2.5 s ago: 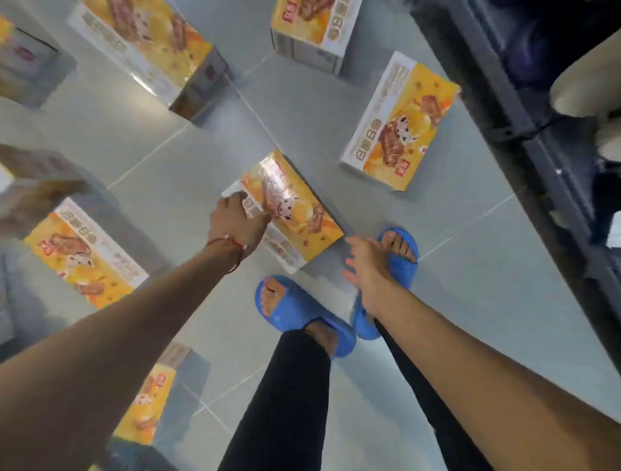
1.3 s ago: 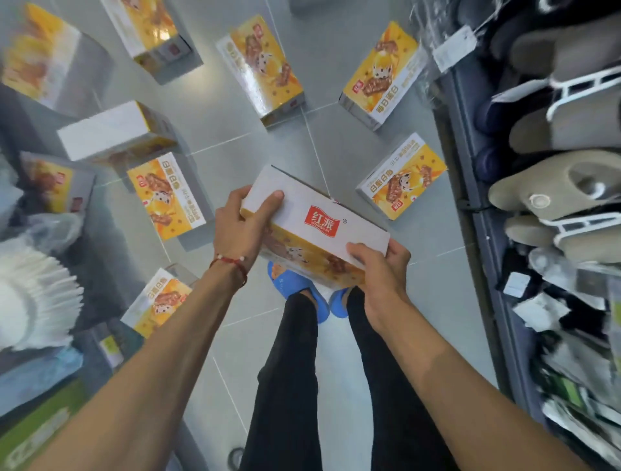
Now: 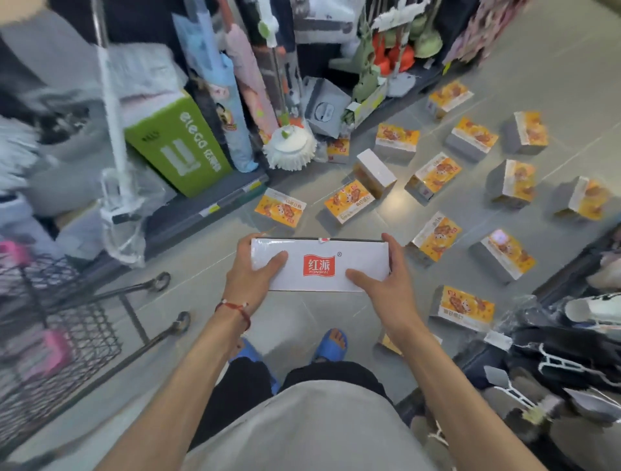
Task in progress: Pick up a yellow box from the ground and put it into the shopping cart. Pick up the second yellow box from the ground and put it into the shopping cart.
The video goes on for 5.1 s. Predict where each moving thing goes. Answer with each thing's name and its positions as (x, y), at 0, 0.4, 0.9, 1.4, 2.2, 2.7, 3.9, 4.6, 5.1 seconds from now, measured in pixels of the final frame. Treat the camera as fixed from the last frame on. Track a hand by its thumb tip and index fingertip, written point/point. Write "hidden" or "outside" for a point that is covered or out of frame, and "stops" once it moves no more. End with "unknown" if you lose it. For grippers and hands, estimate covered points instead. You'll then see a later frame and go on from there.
yellow and white snack box: (320, 264) (158, 330) outside outside outside outside outside outside outside
left hand: (285, 250)/(267, 240) (102, 339)/(87, 324) outside outside outside outside outside outside outside
right hand: (349, 271)/(380, 234) (193, 325)/(202, 279) outside outside outside outside outside outside outside

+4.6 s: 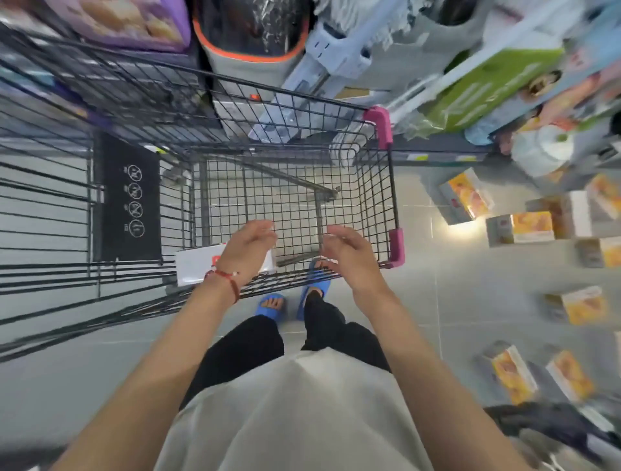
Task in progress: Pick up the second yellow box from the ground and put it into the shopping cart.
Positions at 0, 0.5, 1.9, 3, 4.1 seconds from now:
yellow and white snack box: (512, 374) (512, 374) (512, 374) (512, 374) (543, 382)
left hand: (273, 238)/(275, 226) (398, 303)/(402, 294) outside (571, 374)/(557, 366) (547, 369)/(544, 366)
right hand: (324, 239)/(324, 232) (432, 338)/(434, 327) outside (561, 398)/(563, 398) (547, 380)/(532, 388)

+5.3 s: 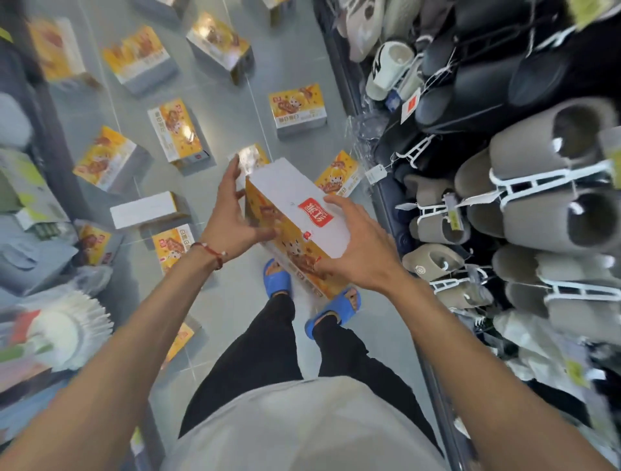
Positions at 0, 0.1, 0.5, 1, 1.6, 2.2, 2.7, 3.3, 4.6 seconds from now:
yellow and white snack box: (299, 225) (292, 226) (285, 243) (278, 250) (344, 363) outside outside outside outside
left hand: (284, 228)/(241, 160) (281, 218)/(248, 146) (267, 198)/(260, 178) (240, 210)/(232, 205) (274, 383)/(267, 378) outside outside outside outside
right hand: (313, 262)/(328, 196) (311, 269)/(320, 198) (309, 290)/(311, 212) (324, 295)/(309, 218) (384, 330)/(388, 278) outside outside outside outside

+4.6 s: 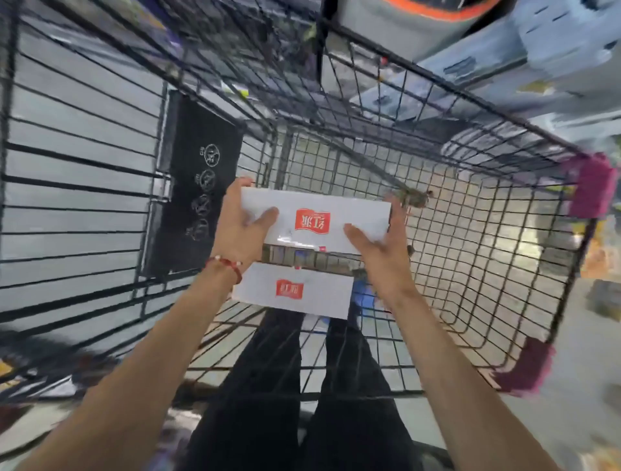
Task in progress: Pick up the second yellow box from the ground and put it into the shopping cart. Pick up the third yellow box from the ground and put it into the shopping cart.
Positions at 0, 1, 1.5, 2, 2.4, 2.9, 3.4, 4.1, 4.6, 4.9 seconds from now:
yellow and white snack box: (314, 220) (303, 248) (296, 251) (292, 258) (292, 258) (292, 258) hidden hidden hidden hidden
left hand: (272, 211)/(254, 181) (275, 243)/(264, 217) (259, 242)/(255, 216) (262, 268)/(261, 224) (339, 357)/(344, 317) outside outside outside outside outside
right hand: (347, 227)/(376, 198) (328, 259)/(360, 231) (317, 263)/(356, 234) (343, 294)/(344, 280) (431, 409)/(438, 388) outside outside outside outside outside

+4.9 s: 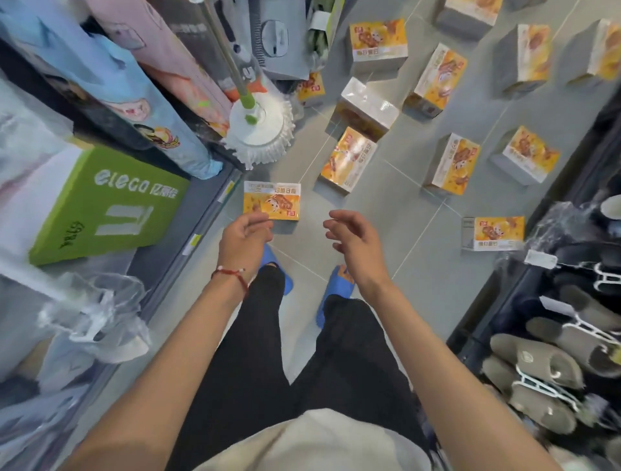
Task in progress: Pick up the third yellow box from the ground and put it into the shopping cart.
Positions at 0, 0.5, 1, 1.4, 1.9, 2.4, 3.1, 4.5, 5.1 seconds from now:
yellow and white snack box: (272, 201) (272, 201) (272, 201) (272, 200) (272, 211) (263, 219) (201, 235) outside outside
left hand: (266, 233)/(269, 220) (250, 217)/(250, 214) (257, 208)/(241, 208) (259, 209)/(251, 206) (252, 209)/(251, 212) (232, 223)/(224, 228) (127, 232)/(130, 228) outside outside
right hand: (333, 225)/(328, 217) (307, 215)/(307, 213) (294, 211)/(302, 210) (289, 210)/(291, 206) (295, 217)/(297, 219) (295, 210)/(305, 211) (237, 215)/(259, 173) outside outside

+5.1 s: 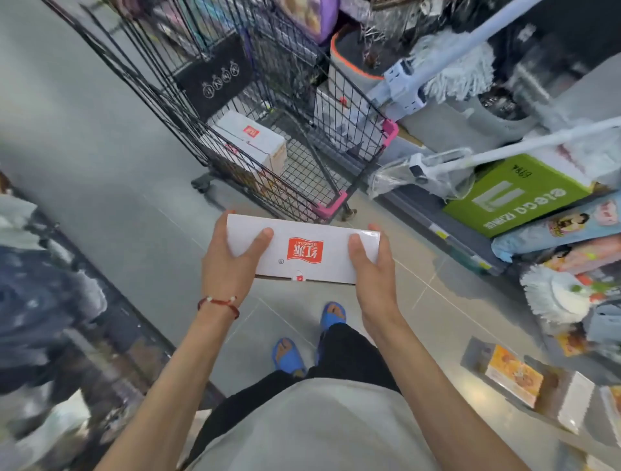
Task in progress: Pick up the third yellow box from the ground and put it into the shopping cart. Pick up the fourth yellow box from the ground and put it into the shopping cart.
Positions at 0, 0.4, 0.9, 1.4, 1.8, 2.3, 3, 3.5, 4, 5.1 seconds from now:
yellow and white snack box: (304, 251) (279, 163) (274, 88) (263, 67) (273, 83) (268, 114) (266, 117) (266, 117) (266, 117) hidden
left hand: (266, 227)/(234, 209) (241, 134)/(215, 121) (243, 61)/(225, 49) (244, 40)/(240, 48) (258, 61)/(254, 70) (257, 99)/(248, 99) (251, 106)/(245, 108) (244, 110)/(243, 103) (281, 148)/(292, 144) (544, 392)/(560, 400)
right hand: (356, 237)/(368, 223) (326, 155)/(337, 149) (314, 90)/(323, 88) (287, 77)/(298, 82) (288, 88)/(310, 96) (282, 120)/(297, 121) (278, 124)/(292, 125) (279, 131)/(281, 124) (309, 173)/(316, 171) (535, 448)/(550, 448)

